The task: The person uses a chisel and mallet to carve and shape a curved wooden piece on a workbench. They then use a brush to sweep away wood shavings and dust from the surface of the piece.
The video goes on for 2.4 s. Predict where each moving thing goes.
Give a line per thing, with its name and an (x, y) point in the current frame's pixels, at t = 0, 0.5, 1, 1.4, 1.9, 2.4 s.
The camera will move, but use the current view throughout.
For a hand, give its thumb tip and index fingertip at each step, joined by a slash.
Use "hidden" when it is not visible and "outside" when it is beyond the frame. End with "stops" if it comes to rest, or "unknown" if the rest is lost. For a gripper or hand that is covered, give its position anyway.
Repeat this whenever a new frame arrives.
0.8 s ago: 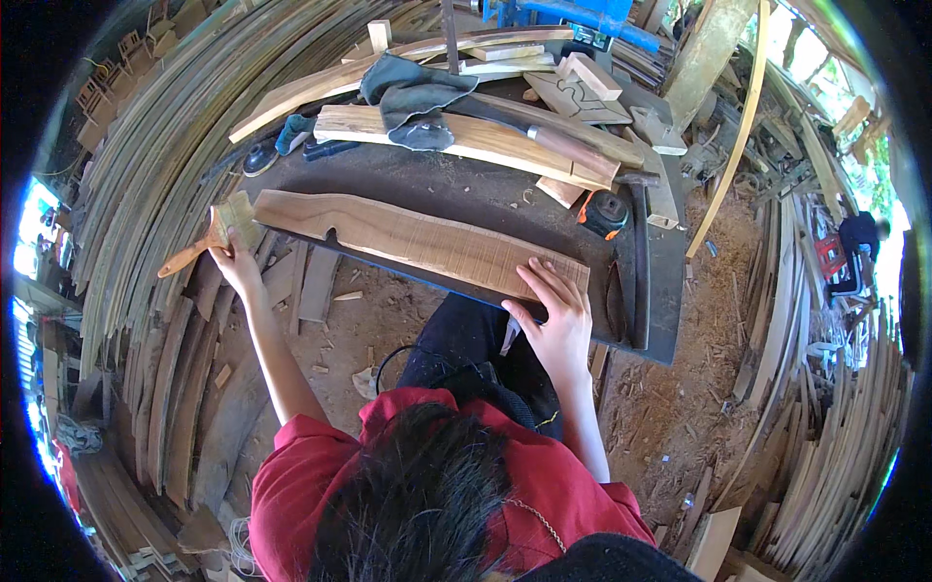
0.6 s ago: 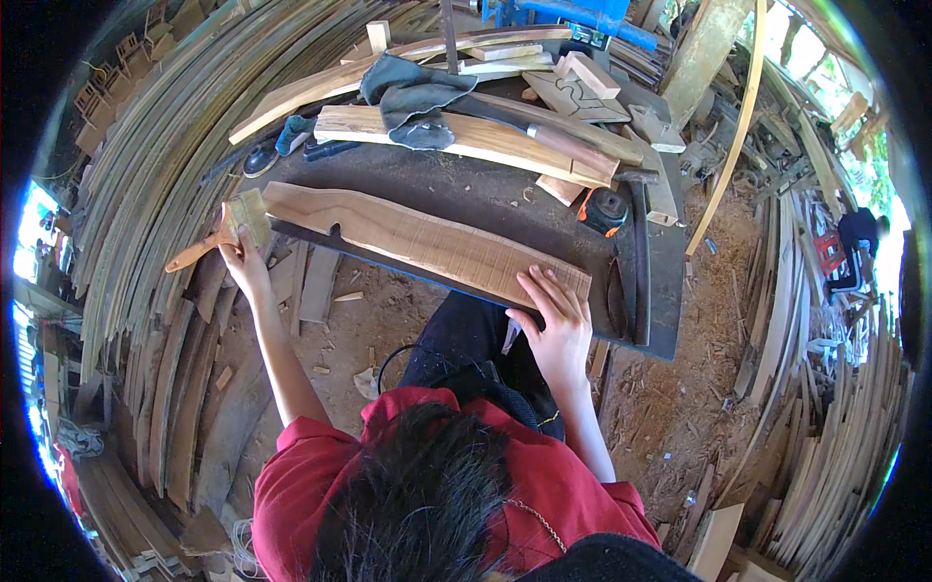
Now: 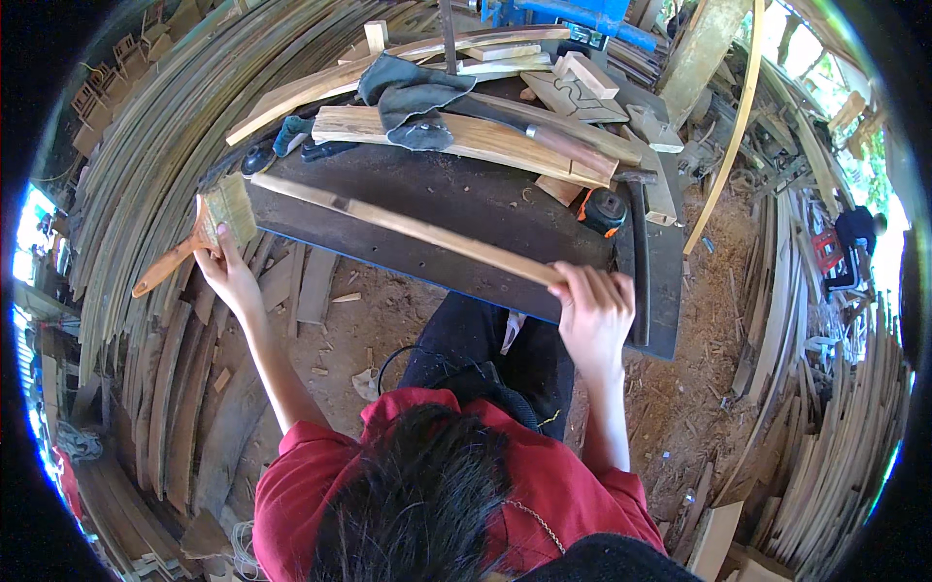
paintbrush with orange wooden handle: (207, 231) (369, 187) (397, 196) stops
flat curved wooden board with notch: (425, 231) (452, 220) (460, 229) (447, 225) stops
left hand: (223, 225)/(211, 217) (367, 200)/(360, 189) (351, 158)/(313, 142) (335, 151)/(321, 130) (328, 152)/(316, 133) (318, 155)/(306, 140)
right hand: (555, 282)/(563, 271) (568, 238)/(573, 238) (574, 255)/(571, 251) (578, 284)/(573, 278) (569, 277)/(567, 273) (569, 278)/(568, 274)

